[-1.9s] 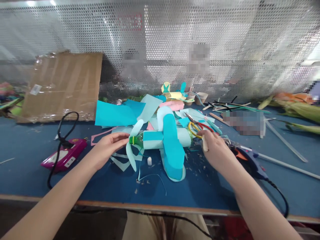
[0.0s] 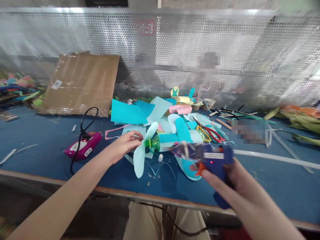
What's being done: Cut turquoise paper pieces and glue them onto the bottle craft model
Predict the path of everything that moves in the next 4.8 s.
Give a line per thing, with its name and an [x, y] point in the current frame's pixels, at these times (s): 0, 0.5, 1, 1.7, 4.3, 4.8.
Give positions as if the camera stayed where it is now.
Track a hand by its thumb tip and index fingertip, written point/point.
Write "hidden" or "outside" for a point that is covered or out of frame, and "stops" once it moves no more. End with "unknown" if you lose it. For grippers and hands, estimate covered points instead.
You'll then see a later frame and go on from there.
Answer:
dark blue hot glue gun: [210, 160] [163, 154] [159, 151] [159, 152] [264, 158] [261, 162]
left hand: [145, 143]/[143, 139] [145, 144]/[144, 143] [145, 144]/[144, 142] [146, 144]/[145, 143] [152, 142]/[147, 140] [149, 143]/[146, 141]
right hand: [205, 170]/[202, 158] [162, 162]/[167, 150] [158, 160]/[162, 146] [158, 161]/[161, 146] [257, 156]/[268, 171] [203, 137]/[198, 134]

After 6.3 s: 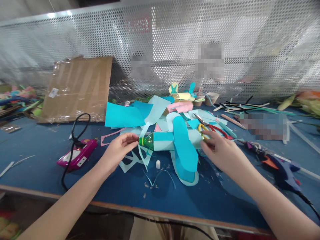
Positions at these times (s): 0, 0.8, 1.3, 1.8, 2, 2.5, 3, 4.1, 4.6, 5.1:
left hand: [141, 142]/[138, 139] [141, 141]/[141, 136] [142, 141]/[142, 138] [139, 138]/[140, 136] [134, 133]/[138, 133] [134, 134]/[140, 134] [135, 132]/[147, 134] [128, 130]/[134, 129] [155, 147]/[168, 137] [171, 142]/[174, 142]
right hand: [203, 142]/[200, 134] [203, 142]/[200, 135] [203, 142]/[199, 135] [200, 143]/[198, 136] [200, 143]/[197, 135] [201, 141]/[199, 134] [198, 144]/[195, 139] [200, 142]/[197, 135] [222, 132]/[224, 137] [213, 144]/[207, 142]

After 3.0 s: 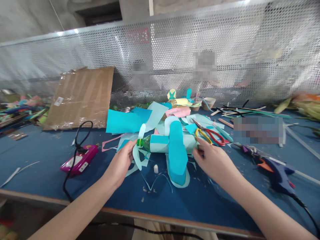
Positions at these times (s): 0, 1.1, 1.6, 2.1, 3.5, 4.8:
cream-colored pen: [211, 162] [211, 162] [211, 162] [212, 158] [195, 159] [194, 160]
left hand: [134, 138]/[145, 139] [128, 136]/[134, 134] [152, 152]/[165, 142] [168, 147]/[170, 147] [174, 145]/[171, 146] [171, 143]/[168, 144]
right hand: [195, 149]/[192, 144] [197, 146]/[194, 139] [217, 137]/[220, 141] [210, 148]/[204, 147] [184, 154]/[192, 158] [184, 156]/[190, 159]

